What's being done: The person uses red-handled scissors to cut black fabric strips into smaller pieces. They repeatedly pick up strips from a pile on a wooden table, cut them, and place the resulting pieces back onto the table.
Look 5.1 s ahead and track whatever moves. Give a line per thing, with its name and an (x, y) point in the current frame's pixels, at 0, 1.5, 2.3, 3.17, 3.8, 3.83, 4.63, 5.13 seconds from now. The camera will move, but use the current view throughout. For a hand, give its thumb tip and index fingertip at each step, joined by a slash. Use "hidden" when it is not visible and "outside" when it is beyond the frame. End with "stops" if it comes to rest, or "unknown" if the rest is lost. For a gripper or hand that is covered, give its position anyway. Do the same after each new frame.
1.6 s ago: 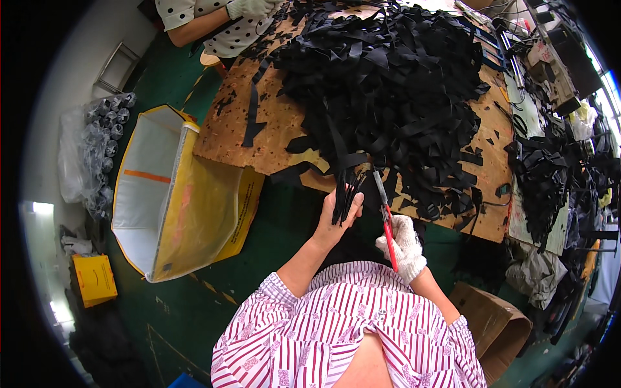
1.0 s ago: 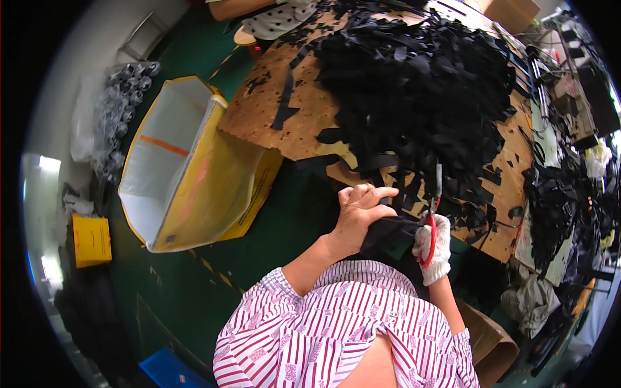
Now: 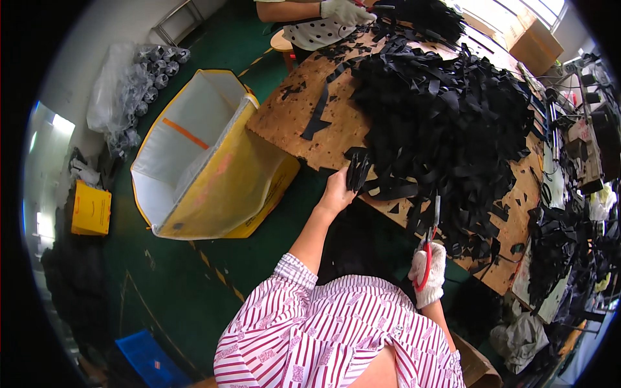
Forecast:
red-handled scissors: (431, 238) (449, 229) (437, 227) (419, 249) stops
bundle of black fabric strips: (357, 172) (397, 252) (390, 221) (390, 217) stops
left hand: (358, 180)/(355, 174) (401, 255)/(407, 245) (396, 235)/(403, 227) (409, 224)/(406, 223) stops
right hand: (418, 253)/(423, 247) (440, 239)/(440, 229) (413, 249)/(434, 235) (403, 282)/(424, 260) (399, 274)/(413, 262) (399, 274)/(413, 262) (415, 270)/(408, 264) (408, 273)/(408, 262)

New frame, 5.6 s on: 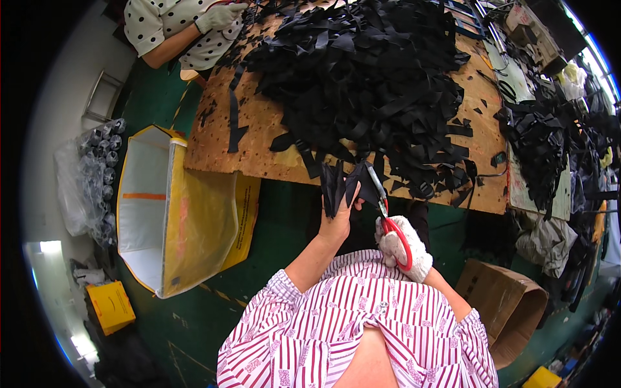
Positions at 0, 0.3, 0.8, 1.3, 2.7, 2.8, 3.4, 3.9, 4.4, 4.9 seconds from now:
red-handled scissors: (384, 207) (385, 203) (384, 199) (406, 196) (405, 177) (407, 177) (437, 171) (432, 183) (421, 186) (395, 188)
bundle of black fabric strips: (336, 187) (340, 190) (343, 193) (339, 191) (365, 209) (366, 209) (308, 118) (332, 53) (330, 62) (327, 142)
left hand: (357, 185)/(359, 184) (361, 189)/(362, 190) (365, 193)/(365, 192) (361, 192)/(363, 192) (379, 208)/(384, 190) (378, 208)/(382, 192) (324, 110)/(319, 108) (332, 60)/(326, 56) (347, 78)/(346, 70) (350, 147)/(351, 144)
right hand: (382, 236)/(382, 226) (380, 233)/(380, 222) (377, 228)/(379, 221) (395, 221)/(394, 214) (390, 213)/(408, 185) (389, 213)/(408, 184) (412, 197)/(429, 184) (412, 209)/(428, 197) (403, 214)/(418, 199) (382, 230)/(401, 198)

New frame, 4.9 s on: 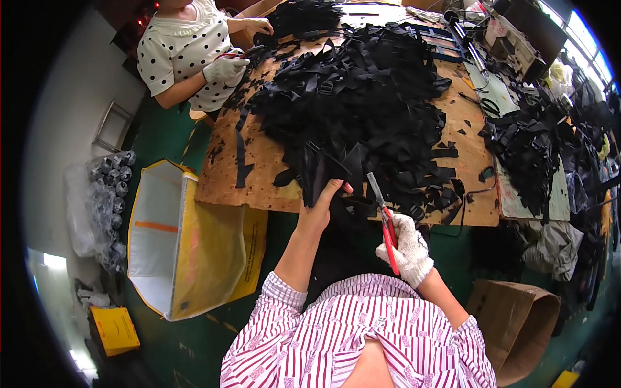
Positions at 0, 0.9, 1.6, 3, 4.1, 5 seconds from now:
red-handled scissors: (385, 212) (389, 215) (386, 216) (385, 222) (447, 227) (447, 233)
bundle of black fabric strips: (320, 175) (338, 191) (340, 203) (344, 214) (224, 126) (175, 105)
left hand: (340, 178)/(342, 175) (362, 195)/(362, 188) (362, 207)/(363, 199) (362, 221)/(364, 217) (200, 100)/(195, 88) (147, 65)/(148, 61)
right hand: (375, 251)/(392, 221) (380, 249)/(391, 230) (377, 247)/(387, 229) (379, 250)/(387, 233) (437, 243)/(438, 237) (439, 251)/(436, 246)

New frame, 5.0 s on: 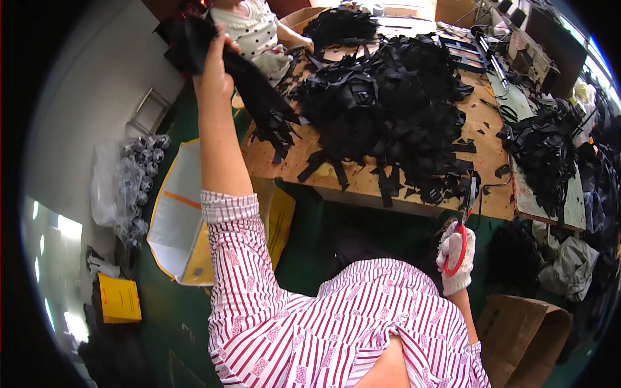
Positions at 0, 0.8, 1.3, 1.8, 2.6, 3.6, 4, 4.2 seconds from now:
red-handled scissors: (464, 215) (504, 230) (531, 248) (547, 256) (542, 264) (547, 254) (551, 248) (543, 237)
bundle of black fabric strips: (238, 73) (369, 31) (504, 92) (580, 106) (550, 145) (542, 150) stops
left hand: (227, 32)/(226, 31) outside (535, 58)/(533, 62) (593, 108)/(590, 106) (562, 162)/(561, 137) (574, 168)/(577, 158) (517, 112)/(518, 103) (447, 99)/(446, 76)
right hand: (456, 230)/(453, 229) (492, 237)/(490, 238) (525, 251)/(520, 246) (542, 253)/(538, 254) (539, 263)/(534, 263) (538, 250)/(537, 250) (543, 246)/(540, 249) (530, 236)/(530, 235)

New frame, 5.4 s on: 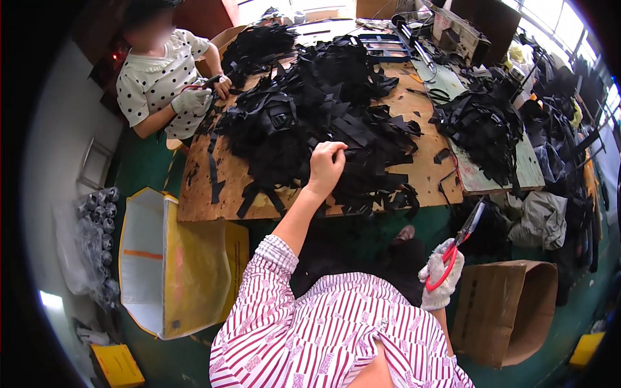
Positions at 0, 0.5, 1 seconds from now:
black fabric strip with triangular end: (351, 147) (333, 112) (328, 98)
left hand: (341, 150)/(344, 148) (344, 120)/(335, 132) (335, 105)/(333, 106)

